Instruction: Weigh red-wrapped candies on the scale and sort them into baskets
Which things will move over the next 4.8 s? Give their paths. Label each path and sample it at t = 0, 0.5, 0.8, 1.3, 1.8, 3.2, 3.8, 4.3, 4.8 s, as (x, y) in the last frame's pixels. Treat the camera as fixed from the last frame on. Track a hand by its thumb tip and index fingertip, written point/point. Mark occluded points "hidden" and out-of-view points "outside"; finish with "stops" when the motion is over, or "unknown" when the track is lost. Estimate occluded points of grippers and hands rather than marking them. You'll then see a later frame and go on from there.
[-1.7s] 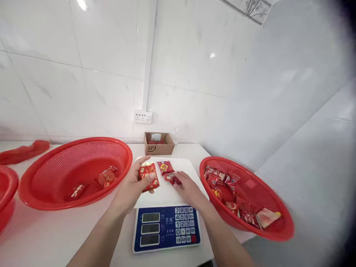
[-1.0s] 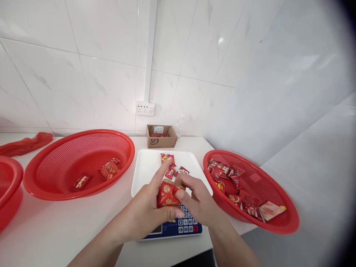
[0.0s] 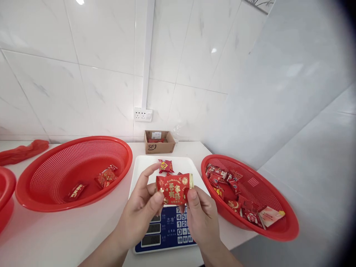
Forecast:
red candy packet with gold ends: (174, 189) (161, 196) (173, 209) (140, 180) (127, 174) (135, 176) (136, 177) stops
dark red candy with white emblem: (181, 178) (181, 178) (181, 178) (181, 178) (181, 178) (181, 178) (174, 173) stops
small narrow red candy: (170, 179) (170, 179) (170, 179) (170, 179) (170, 179) (165, 183) (167, 180) (162, 178) (166, 189)
left hand: (161, 186)/(159, 163) (148, 185)/(149, 161) (164, 200)/(168, 170) (139, 169)/(154, 175) (128, 158)/(139, 165) (137, 162)/(149, 168) (138, 162)/(151, 169) (139, 165)/(152, 170) (135, 163)/(152, 169)
right hand: (189, 189)/(183, 208) (198, 195)/(179, 209) (177, 216)/(169, 222) (167, 200)/(162, 193) (173, 188)/(172, 177) (166, 190)/(158, 189) (173, 184)/(168, 181) (166, 185)/(162, 180) (169, 177)/(166, 170)

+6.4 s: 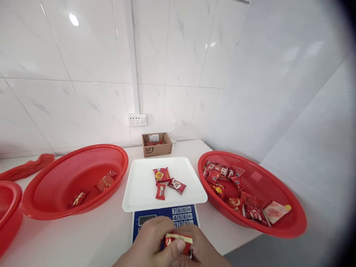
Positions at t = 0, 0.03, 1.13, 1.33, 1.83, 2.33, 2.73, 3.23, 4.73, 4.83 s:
red candy packet with gold ends: (178, 245) (178, 246) (188, 236) (182, 234) (173, 239) (163, 233) (167, 237) (172, 202) (168, 191) (169, 188)
dark red candy with white emblem: (177, 185) (177, 185) (177, 185) (177, 185) (177, 185) (177, 185) (177, 185) (177, 185) (174, 177) (175, 178)
left hand: (184, 241)/(166, 248) (184, 241)/(165, 249) (192, 257)/(173, 249) (189, 254)/(175, 249) (182, 239)/(177, 251) (172, 229)/(164, 238) (174, 230)/(175, 240) (164, 206)/(165, 197) (160, 186)/(164, 181) (167, 195)/(170, 183)
right hand: (168, 264)/(174, 264) outside/(174, 266) (181, 238)/(175, 248) (175, 234)/(168, 248) (171, 225)/(176, 241) (168, 231)/(166, 235) (170, 224)/(171, 235) (174, 193)/(177, 205) (179, 186)/(171, 182) (178, 186)/(172, 184)

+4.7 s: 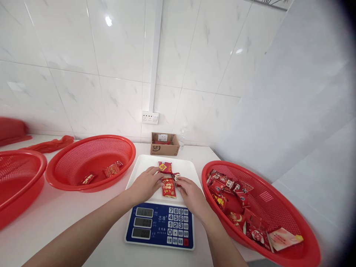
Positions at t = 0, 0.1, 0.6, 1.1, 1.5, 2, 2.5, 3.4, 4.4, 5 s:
red candy packet with gold ends: (169, 188) (171, 185) (171, 185) (171, 185) (171, 185) (171, 185) (171, 185) hidden (159, 184) (161, 183)
left hand: (161, 182)/(166, 178) (167, 192)/(172, 181) (175, 188)/(174, 172) (177, 191)/(177, 174) (179, 190)/(180, 175) (155, 176)/(161, 167) (163, 182)/(174, 179) (174, 181)/(182, 179) (159, 176)/(160, 178) (169, 187)/(179, 184)
right hand: (180, 186)/(173, 181) (180, 186)/(173, 183) (179, 186)/(175, 183) (186, 188)/(181, 182) (207, 197)/(203, 189) (210, 202)/(207, 193) stops

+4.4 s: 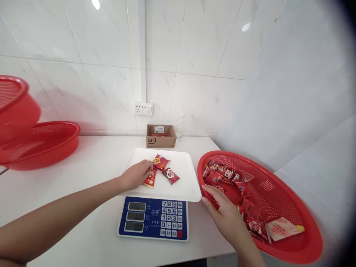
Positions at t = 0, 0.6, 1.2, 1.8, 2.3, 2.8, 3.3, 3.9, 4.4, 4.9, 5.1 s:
red candy packet with gold ends: (150, 178) (152, 177) (154, 177) (149, 173) (154, 173) (142, 166) (120, 154) stops
red candy with yellow label: (161, 162) (161, 162) (161, 162) (161, 162) (161, 162) (161, 162) (161, 161) (150, 148) (102, 155) stops
dark red candy with white emblem: (171, 175) (171, 175) (169, 175) (169, 175) (169, 175) (169, 175) (169, 175) (169, 175) (169, 175) (160, 159) (132, 140)
left hand: (151, 170)/(152, 172) (162, 180)/(172, 177) (153, 178)/(164, 168) (185, 244)/(195, 193) (161, 179)/(159, 170) (136, 170)/(145, 160) (155, 161)/(157, 150) (152, 152)/(153, 147) (149, 159)/(156, 151) (152, 162)/(160, 161) (131, 145)/(136, 139)
right hand: (205, 197)/(202, 188) (204, 196)/(201, 188) (204, 197)/(200, 188) (181, 219)/(179, 227) (205, 193)/(206, 182) (203, 194)/(204, 186) (203, 196)/(203, 187) stops

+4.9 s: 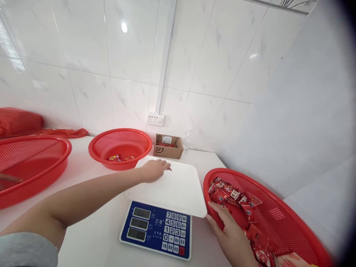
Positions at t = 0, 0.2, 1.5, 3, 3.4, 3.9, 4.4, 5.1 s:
dark red candy with white emblem: (169, 168) (144, 145) hidden hidden hidden hidden hidden hidden
square red packet with gold print: hidden hidden hidden hidden (222, 173) (150, 175) (151, 174) (146, 180)
left hand: (161, 169)/(168, 169) (143, 151)/(147, 145) (142, 160)/(146, 151) (144, 172)/(150, 162) (147, 175)/(153, 167) (155, 180)/(161, 179) (152, 176)/(155, 176) (153, 180)/(158, 167)
right hand: (209, 213)/(208, 203) (209, 213)/(207, 204) (213, 207)/(205, 190) (206, 194)/(207, 190) (221, 175)/(221, 175) (159, 185)/(157, 173) (167, 177)/(161, 176) (161, 182)/(160, 194)

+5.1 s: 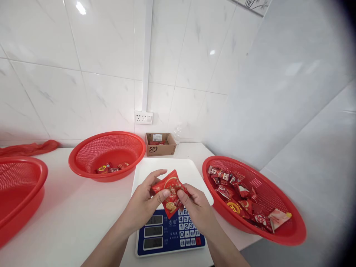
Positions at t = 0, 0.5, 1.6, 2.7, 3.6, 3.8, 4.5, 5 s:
square red packet with gold print: (170, 193) (170, 185) (164, 176) (170, 173) stops
left hand: (169, 188)/(167, 172) (174, 193)/(177, 193) (151, 172)/(134, 151) (156, 173)/(145, 153) (157, 173)/(148, 155) (157, 174)/(147, 155) (158, 175)/(149, 155) (159, 176)/(151, 158)
right hand: (177, 187)/(175, 200) (173, 188)/(170, 194) (158, 200)/(157, 182) (205, 182)/(204, 180) (215, 174)/(216, 173) (218, 175)/(218, 171) (208, 179)/(208, 175) unknown

